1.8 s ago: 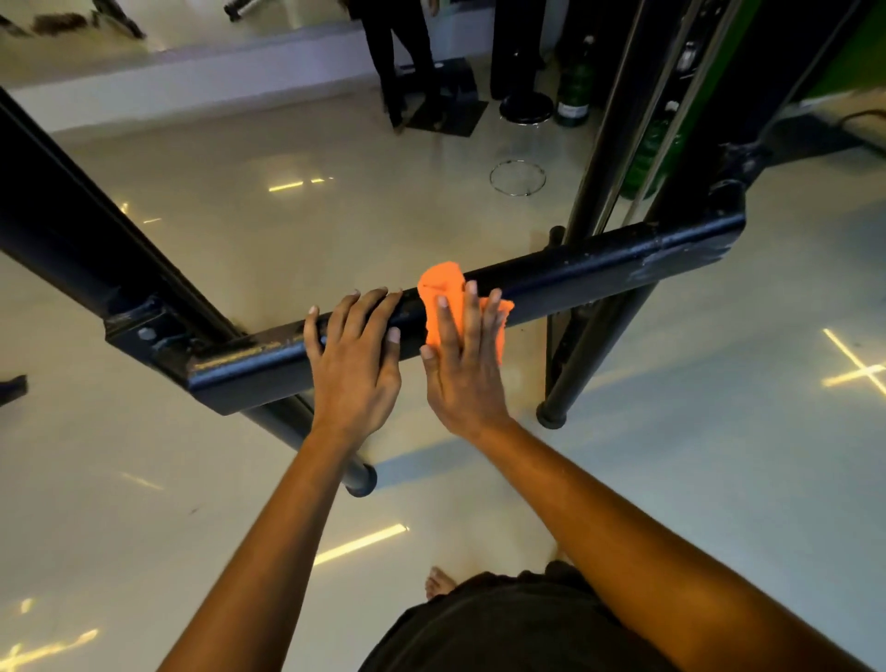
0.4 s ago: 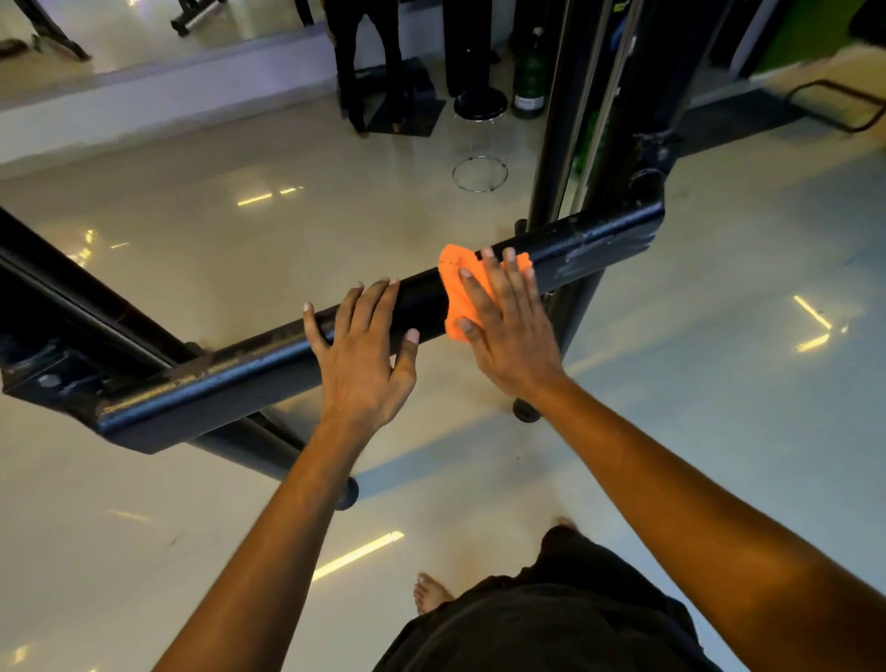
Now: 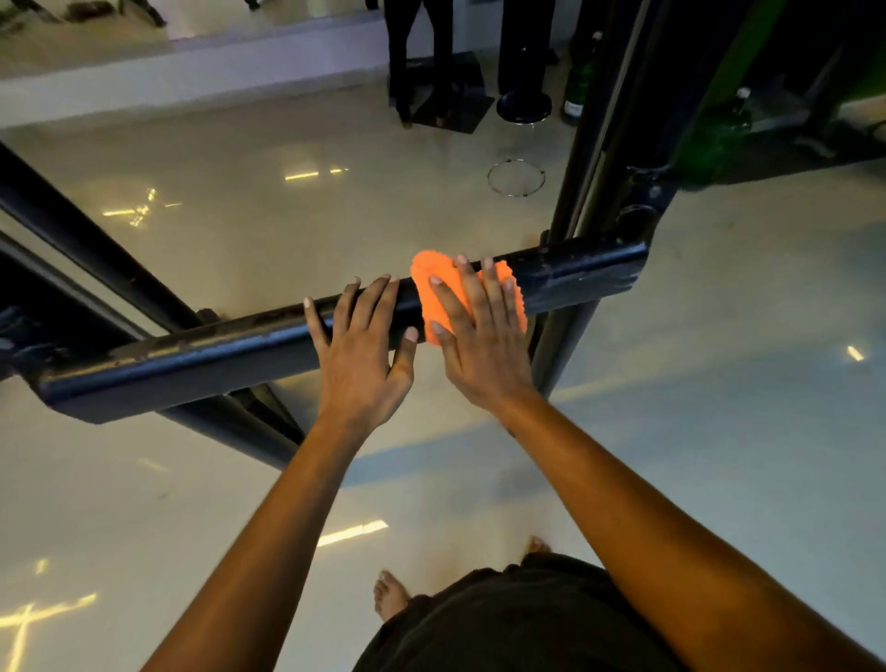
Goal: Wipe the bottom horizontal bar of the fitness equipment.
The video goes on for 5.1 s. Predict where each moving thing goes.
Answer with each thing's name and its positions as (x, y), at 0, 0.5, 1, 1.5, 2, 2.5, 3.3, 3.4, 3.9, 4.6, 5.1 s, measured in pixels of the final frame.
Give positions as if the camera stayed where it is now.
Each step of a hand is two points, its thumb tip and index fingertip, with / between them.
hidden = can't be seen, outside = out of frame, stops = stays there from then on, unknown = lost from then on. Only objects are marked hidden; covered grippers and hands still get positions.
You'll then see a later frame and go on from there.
orange cloth: (461, 296) (536, 278) (559, 271) (618, 255) (642, 240) (631, 243) (630, 233) (633, 241) (679, 188) (677, 235) (634, 246)
left hand: (408, 326)/(387, 281) (470, 312)/(451, 264) (469, 307)/(454, 263) (495, 297)/(484, 256) (559, 281)/(543, 240) (573, 277)/(554, 239) (569, 277)/(554, 241) (568, 277)/(553, 240) (609, 252)/(602, 231) (622, 250)/(602, 223) (600, 268)/(591, 229)
right hand: (438, 320)/(445, 270) (519, 302)/(526, 257) (543, 294)/(557, 248) (600, 270)/(622, 228) (639, 249)/(652, 208) (615, 265)/(611, 226) (616, 240)/(601, 210) (627, 258)/(617, 223) (658, 206)/(668, 156) (682, 245)/(668, 214) (625, 289)/(645, 233)

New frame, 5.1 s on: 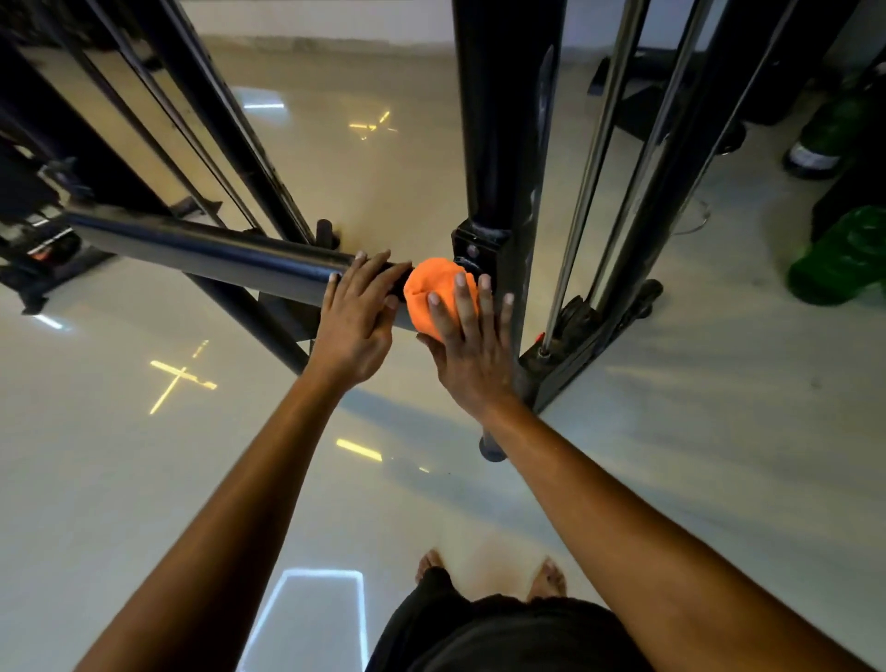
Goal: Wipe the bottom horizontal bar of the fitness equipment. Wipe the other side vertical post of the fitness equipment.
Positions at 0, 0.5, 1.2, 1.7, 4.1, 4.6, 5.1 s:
orange cloth: (443, 296) (454, 299) (462, 307) (557, 314) hidden hidden hidden
left hand: (389, 299)/(401, 260) (385, 299)/(395, 262) (399, 304)/(401, 262) (492, 292)/(480, 240) unknown
right hand: (425, 333)/(446, 287) (432, 334)/(457, 281) (471, 331)/(472, 281) (568, 286)/(565, 267) unknown

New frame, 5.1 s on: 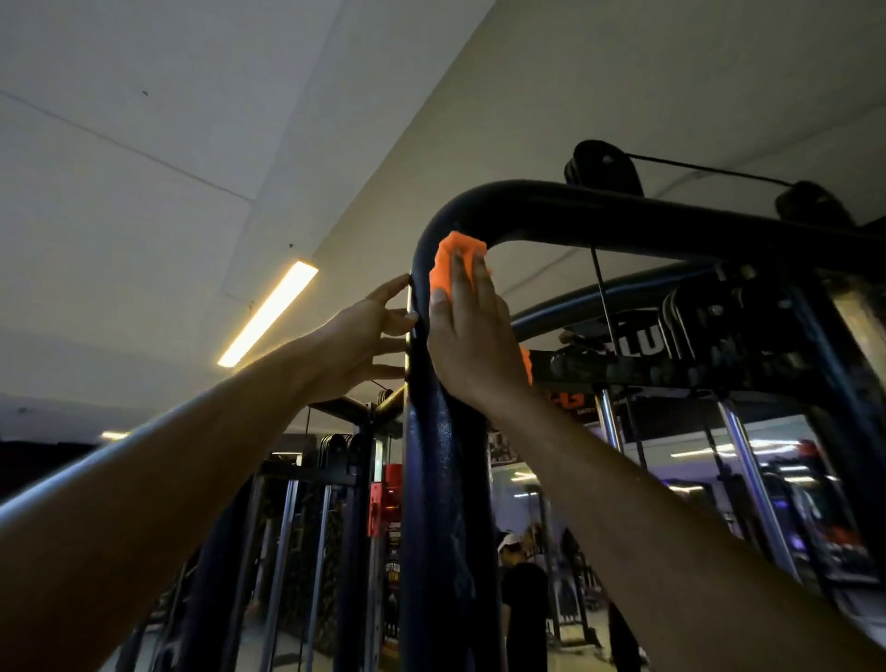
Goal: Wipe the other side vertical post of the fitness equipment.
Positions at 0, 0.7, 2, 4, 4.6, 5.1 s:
orange cloth: (467, 287) (460, 363) (448, 422) (457, 643) (463, 650) (462, 667)
left hand: (406, 286)/(417, 288) (400, 348)/(408, 319) (411, 361)/(411, 335) (398, 510)/(404, 446) (418, 553)/(405, 476) (416, 560)/(403, 485)
right hand: (436, 288)/(456, 240) (434, 384)/(462, 322) (417, 441)/(450, 371) outside/(462, 576) outside/(462, 582) outside/(459, 597)

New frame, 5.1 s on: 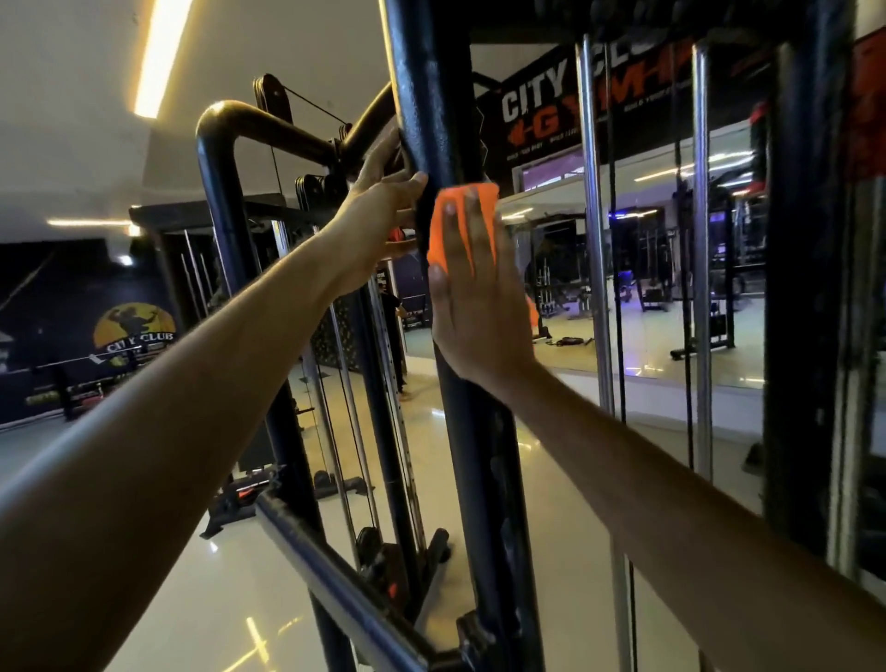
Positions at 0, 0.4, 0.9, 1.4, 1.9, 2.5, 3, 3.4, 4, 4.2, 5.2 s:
orange cloth: (468, 242) (474, 325) (476, 364) (479, 363) (483, 381) (481, 374) (491, 423) (501, 476) (502, 461) (508, 535) (512, 571)
left hand: (426, 188)/(404, 141) (426, 225)/(411, 184) (425, 268)/(412, 225) (429, 278)/(421, 243) (434, 304)/(427, 272) (438, 332)/(430, 303) (448, 381)/(435, 350) (455, 419)/(442, 394) (457, 462)/(451, 446) (466, 481)/(457, 465) (475, 555)/(459, 514)
right hand: (442, 264)/(462, 204) (442, 347)/(467, 293) (451, 389)/(475, 336) (453, 386)/(478, 332) (457, 402)/(482, 350) (454, 394)/(482, 341) (463, 450)/(486, 398) (474, 504)/(498, 451) (478, 487)/(501, 437) (492, 574)/(513, 522) (498, 593)/(523, 535)

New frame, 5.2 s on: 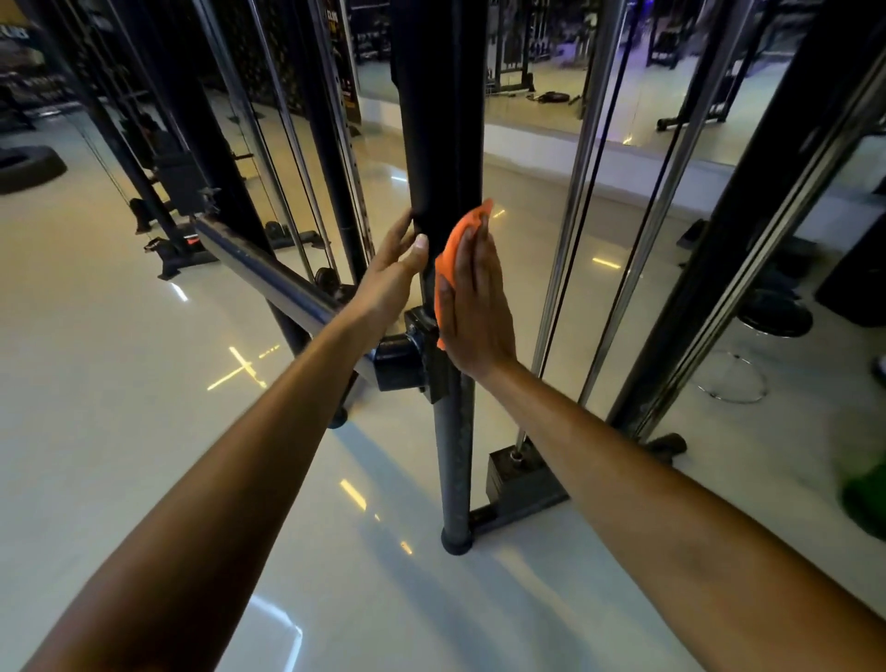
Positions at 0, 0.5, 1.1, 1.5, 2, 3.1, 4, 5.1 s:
orange cloth: (461, 259) (472, 272) (466, 347) (470, 376) (469, 408) (466, 442) (463, 463) (463, 480)
left hand: (425, 242)/(411, 207) (436, 255)/(417, 226) (441, 324)/(417, 283) (440, 341)/(422, 308) (443, 397)/(449, 372) (446, 421)/(426, 407) (444, 438)/(444, 424) (447, 473)/(443, 457)
right hand: (445, 276)/(477, 229) (457, 295)/(471, 250) (457, 373)/(469, 335) (457, 394)/(473, 359) (456, 421)/(467, 395) (458, 456)/(466, 428) (454, 477)/(464, 454) (453, 487)/(467, 466)

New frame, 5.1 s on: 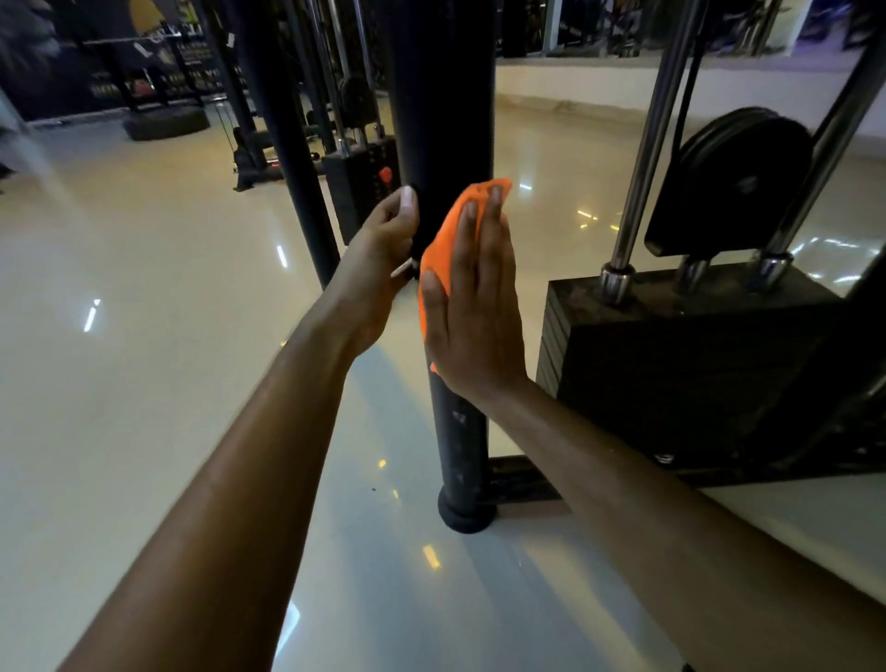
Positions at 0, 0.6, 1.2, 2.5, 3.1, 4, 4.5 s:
orange cloth: (460, 252) (466, 350) (470, 407) (470, 424) (479, 470) (480, 463) (490, 476)
left hand: (413, 196)/(422, 194) (416, 276)/(439, 273) (429, 352)/(445, 347) (440, 418)/(452, 403) (442, 442)/(449, 424) (436, 450)/(443, 432) (446, 459)/(447, 441)
right hand: (432, 268)/(476, 207) (438, 378)/(474, 330) (448, 428)/(488, 385) (450, 449)/(480, 412) (459, 489)/(482, 449) (449, 478)/(490, 444) (466, 488)/(496, 449)

